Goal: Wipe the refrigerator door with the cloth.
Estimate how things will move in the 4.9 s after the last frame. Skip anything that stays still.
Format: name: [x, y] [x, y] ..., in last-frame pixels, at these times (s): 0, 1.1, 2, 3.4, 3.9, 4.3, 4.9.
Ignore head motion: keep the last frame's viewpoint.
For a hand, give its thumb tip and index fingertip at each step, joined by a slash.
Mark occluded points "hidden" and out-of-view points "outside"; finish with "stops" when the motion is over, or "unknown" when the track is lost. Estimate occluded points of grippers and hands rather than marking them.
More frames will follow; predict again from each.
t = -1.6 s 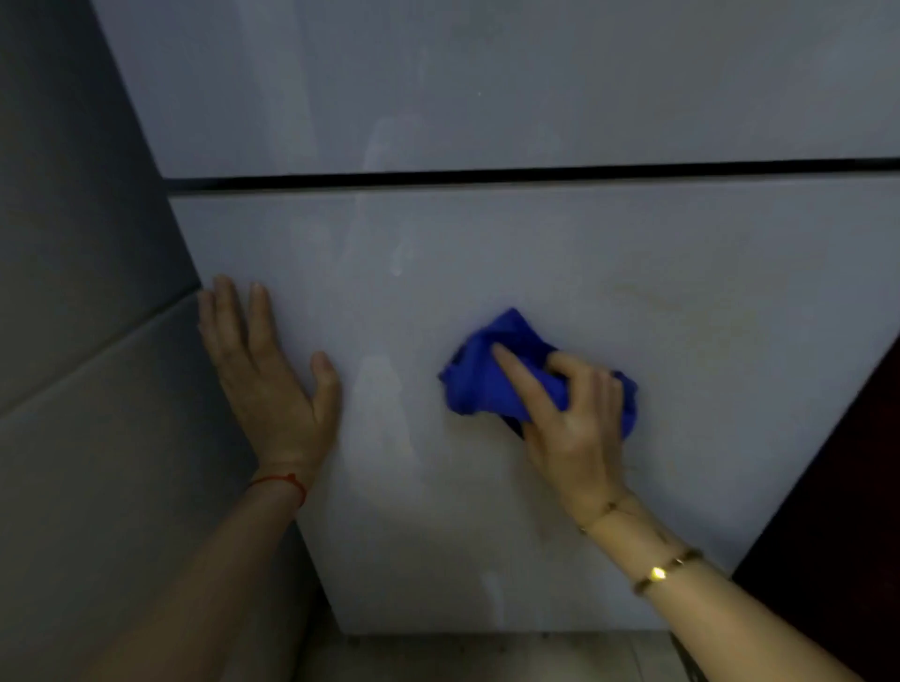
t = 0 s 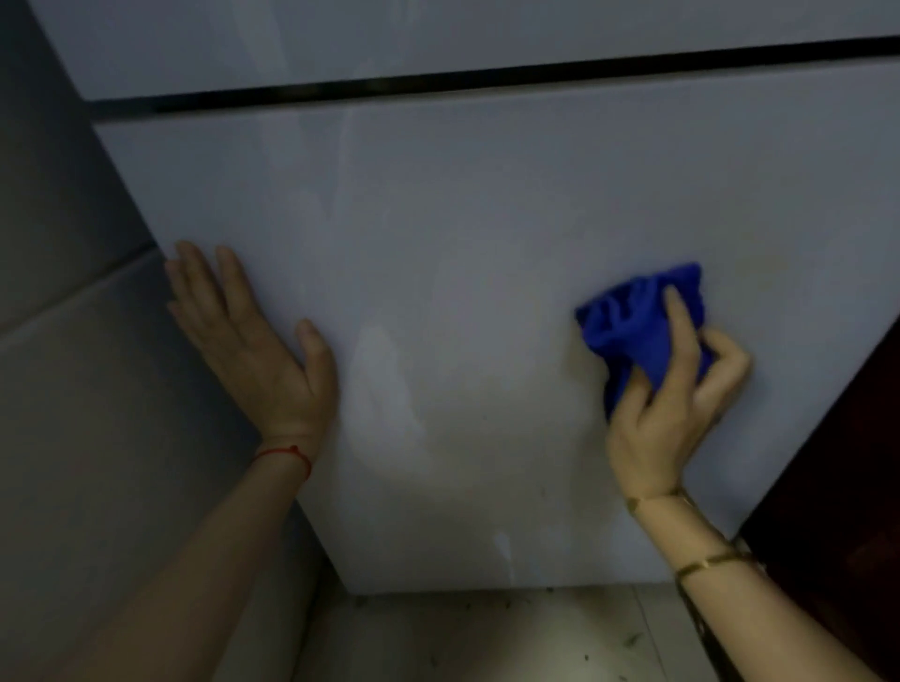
blue cloth: [644, 335] [545, 469] [677, 390] [500, 283] [491, 303] [549, 252] [494, 377]
left hand: [290, 303]/[208, 255] [397, 387]/[338, 341] [332, 319]/[270, 256] [337, 314]/[271, 249] [339, 315]/[274, 247] stops
right hand: [651, 369]/[683, 304] [568, 474]/[532, 437] [681, 408]/[714, 361] [506, 288]/[489, 237] [498, 310]/[484, 261] [545, 273]/[564, 213] [515, 368]/[472, 340]

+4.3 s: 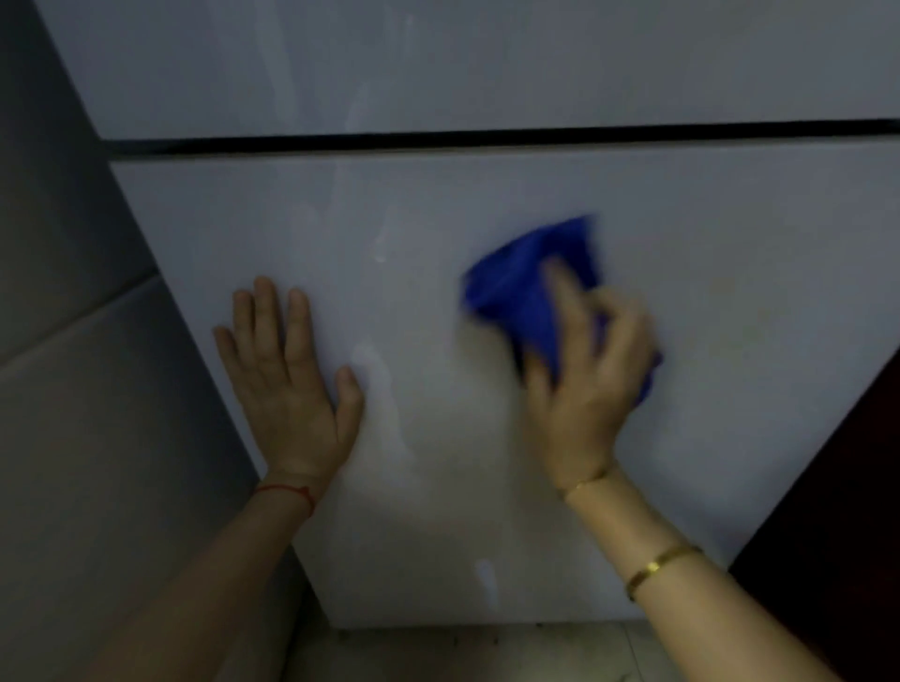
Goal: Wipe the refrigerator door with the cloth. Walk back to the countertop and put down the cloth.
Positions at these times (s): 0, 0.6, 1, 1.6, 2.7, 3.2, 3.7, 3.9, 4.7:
blue cloth: [551, 300] [493, 417] [458, 449] [544, 484] hidden hidden hidden hidden hidden
right hand: [547, 319]/[567, 265] [513, 407]/[472, 381] [476, 439]/[432, 416] [566, 510]/[554, 456] unknown

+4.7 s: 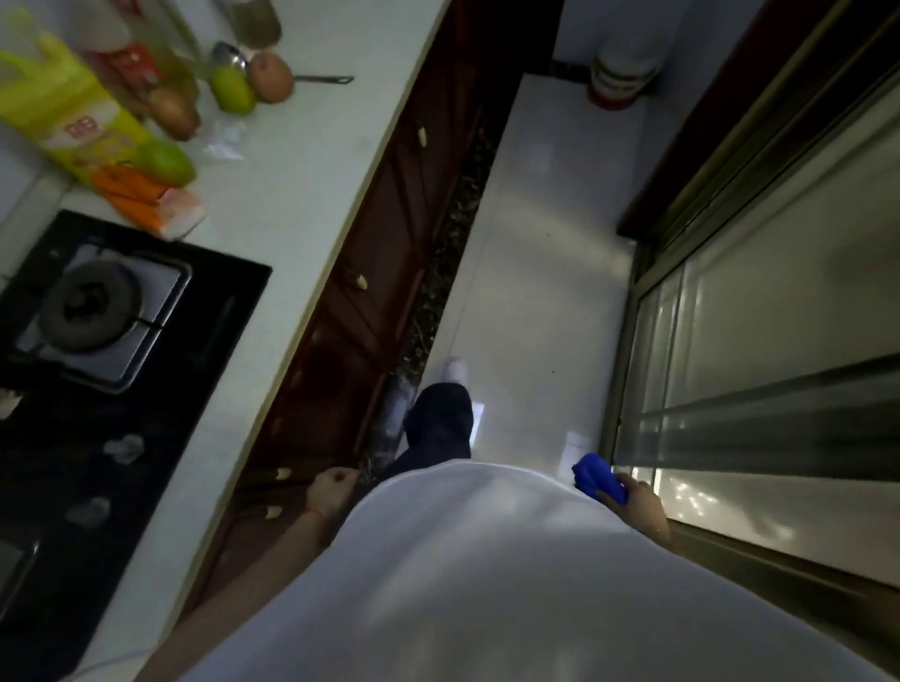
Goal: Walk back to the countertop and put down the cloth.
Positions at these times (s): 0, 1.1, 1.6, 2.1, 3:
blue cloth: [598, 480] [687, 94] outside outside outside
left hand: [359, 479]/[363, 482] [498, 72]/[500, 82] outside/[477, 2] outside [386, 2]/[380, 12]
right hand: [602, 497]/[612, 484] [690, 93]/[696, 97] unknown

